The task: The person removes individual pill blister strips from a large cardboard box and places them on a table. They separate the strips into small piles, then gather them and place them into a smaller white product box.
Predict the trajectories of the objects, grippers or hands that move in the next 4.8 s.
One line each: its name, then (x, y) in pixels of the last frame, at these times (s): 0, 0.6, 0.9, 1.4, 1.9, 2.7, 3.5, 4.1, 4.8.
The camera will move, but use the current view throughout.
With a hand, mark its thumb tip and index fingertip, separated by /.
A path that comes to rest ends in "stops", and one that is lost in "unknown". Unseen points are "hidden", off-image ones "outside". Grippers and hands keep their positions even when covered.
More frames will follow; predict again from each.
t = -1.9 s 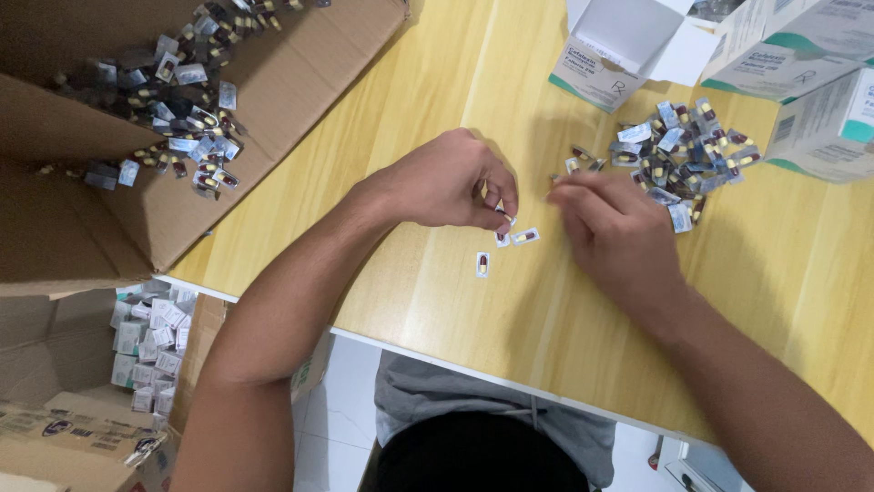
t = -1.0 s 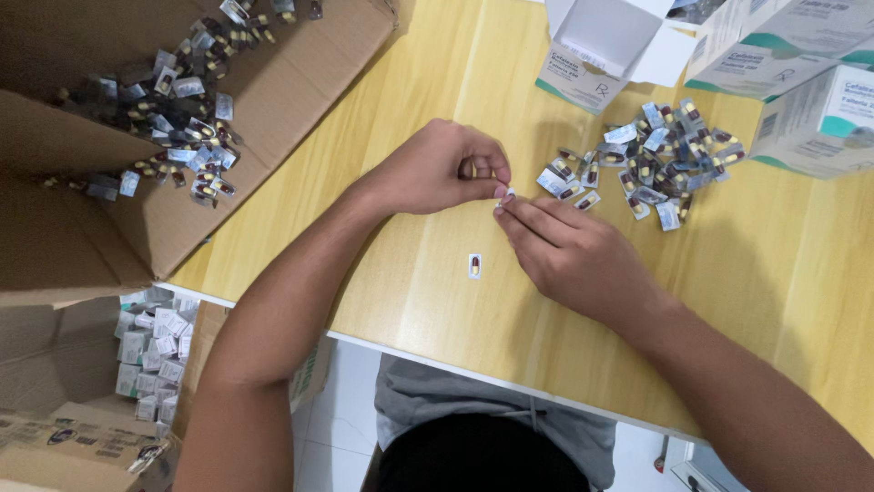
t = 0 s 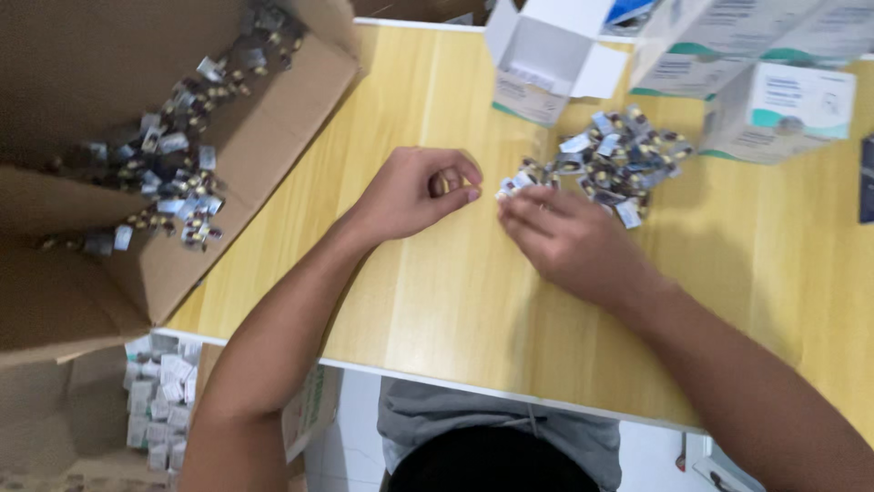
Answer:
open white medicine box: (541, 68) (541, 68) (541, 68) (537, 70) (540, 66) (551, 79) (507, 30) (537, 65) (530, 72)
pile of blister-packed capsules: (617, 161) (553, 180) (548, 181) (534, 186) (601, 140) (553, 15) (531, 201) (514, 192) (539, 216)
single blister-packed capsule: hidden hidden hidden hidden hidden hidden outside (479, 6) (477, 17)
left hand: (477, 196)/(474, 181) (534, 209)/(540, 138) (537, 130)/(543, 64) (523, 116)/(527, 102) (516, 111)/(497, 40) (535, 126)/(486, 48) (497, 76)/(428, 47) (508, 115)/(457, 65) (516, 130)/(468, 76)
right hand: (519, 234)/(503, 213) (526, 232)/(595, 115) (526, 249)/(593, 116) (521, 206)/(533, 174) (553, 135)/(571, 124) outside (593, 197)/(663, 120) (501, 223)/(561, 111) (532, 250)/(542, 175)

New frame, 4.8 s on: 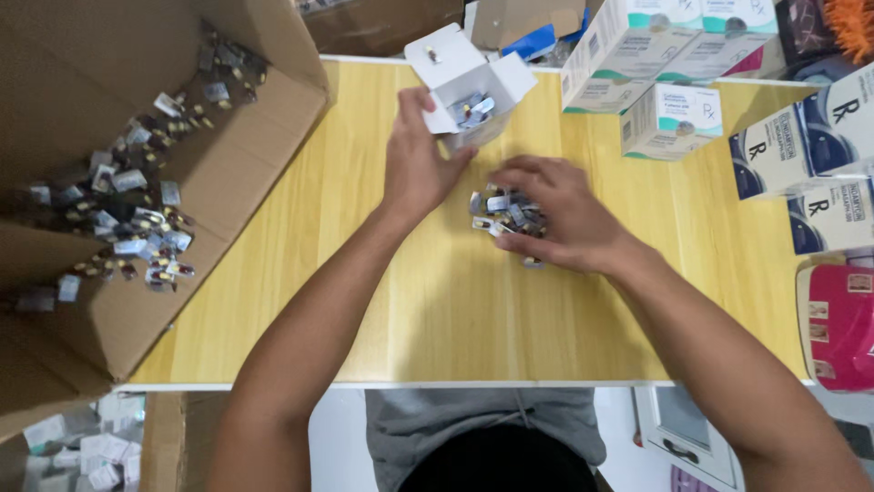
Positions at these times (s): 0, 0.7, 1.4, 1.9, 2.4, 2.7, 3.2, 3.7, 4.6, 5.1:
open white medicine box: (470, 104) (500, 110) (504, 122) (497, 128) (495, 119) (508, 122) (496, 106) (491, 105) (488, 106) (470, 111)
pile of blister-packed capsules: (508, 212) (490, 206) (544, 137) (521, 96) (522, 111) (511, 129) hidden hidden hidden hidden
single blister-packed capsule: (433, 55) (465, 55) (489, 65) (491, 64) (494, 63) (492, 62) hidden hidden hidden hidden
left hand: (472, 147)/(430, 102) (492, 159)/(456, 112) (493, 168)/(464, 116) (492, 173)/(465, 115) (492, 169)/(462, 110) (493, 162)/(460, 109) (474, 126)/(443, 78) (466, 125)/(441, 76) (461, 129)/(437, 76) (425, 118)/(441, 69)
right hand: (503, 245)/(502, 180) (479, 220)/(488, 184) (522, 121)/(539, 130) (510, 57)/(520, 70) (503, 90)/(528, 84) (550, 130)/(568, 117) (550, 251)/(549, 209) (501, 228)/(505, 189) (493, 237)/(481, 224) (494, 234)/(485, 220)

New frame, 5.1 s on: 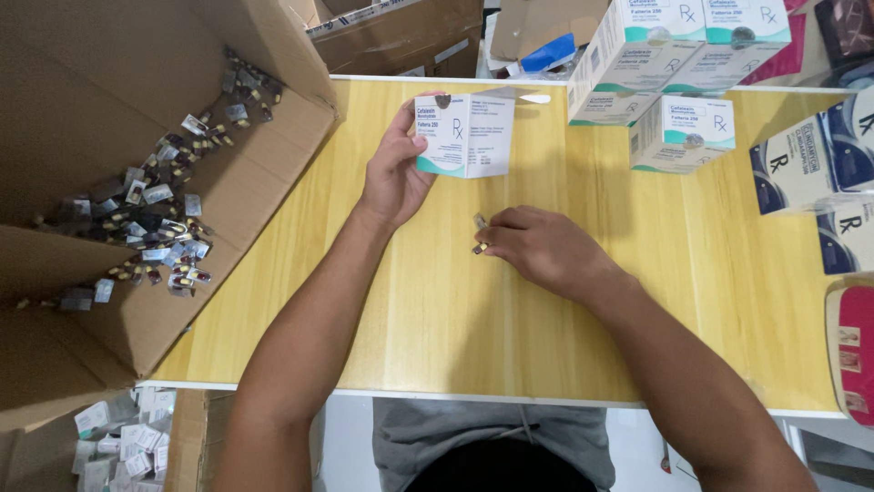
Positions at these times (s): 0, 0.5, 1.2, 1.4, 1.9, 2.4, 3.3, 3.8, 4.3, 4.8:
open white medicine box: (464, 134) (462, 146) (461, 164) (465, 167) (460, 171) (475, 138) (476, 137) (473, 135) (487, 135) (501, 129)
pile of blister-packed capsules: hidden hidden (460, 142) (464, 146) (459, 154) (470, 139) (472, 141) (468, 152) (486, 135) (500, 137)
left hand: (419, 142)/(437, 94) (413, 152)/(444, 98) (413, 159)/(446, 103) (418, 161)/(452, 107) (414, 166)/(444, 110) (460, 171)/(428, 110) (459, 176)/(432, 108) (473, 181)/(441, 108) (470, 171)/(443, 103) (482, 169)/(467, 105)
right hand: (488, 254)/(481, 240) (489, 254)/(482, 239) (551, 212)/(549, 192) (557, 162)/(561, 146) (501, 120)/(498, 108) (498, 259)/(479, 213) (495, 221)/(489, 211) (467, 169)/(468, 139) (562, 124)/(572, 100) (511, 184)/(549, 111)

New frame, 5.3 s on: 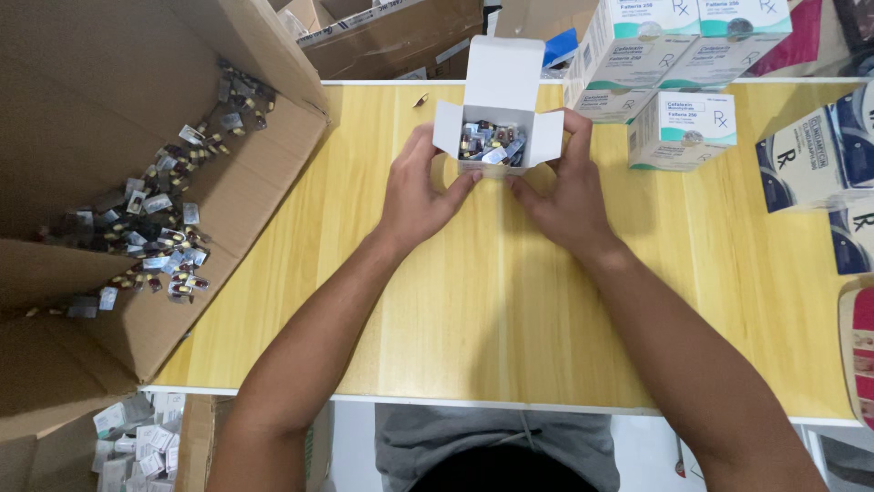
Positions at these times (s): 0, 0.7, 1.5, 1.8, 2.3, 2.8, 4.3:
open white medicine box: (496, 137) (519, 128) (481, 149) (426, 200) stops
pile of blister-packed capsules: (493, 144) (513, 133) (481, 158) (424, 204) stops
handful of blister-packed capsules: hidden hidden hidden (207, 173) (173, 219) (217, 202) (224, 270)
left hand: (476, 171)/(463, 138) (433, 144)/(430, 97) (457, 162)/(454, 138) (270, 181)/(248, 160) (230, 197)/(181, 184) (263, 192)/(240, 172) (242, 312)/(207, 291)
right hand: (509, 175)/(545, 115) (516, 172)/(542, 121) (485, 193)/(499, 158) (455, 231)/(452, 193) (447, 241)/(444, 207) (449, 243)/(445, 208) (393, 153)/(377, 106)

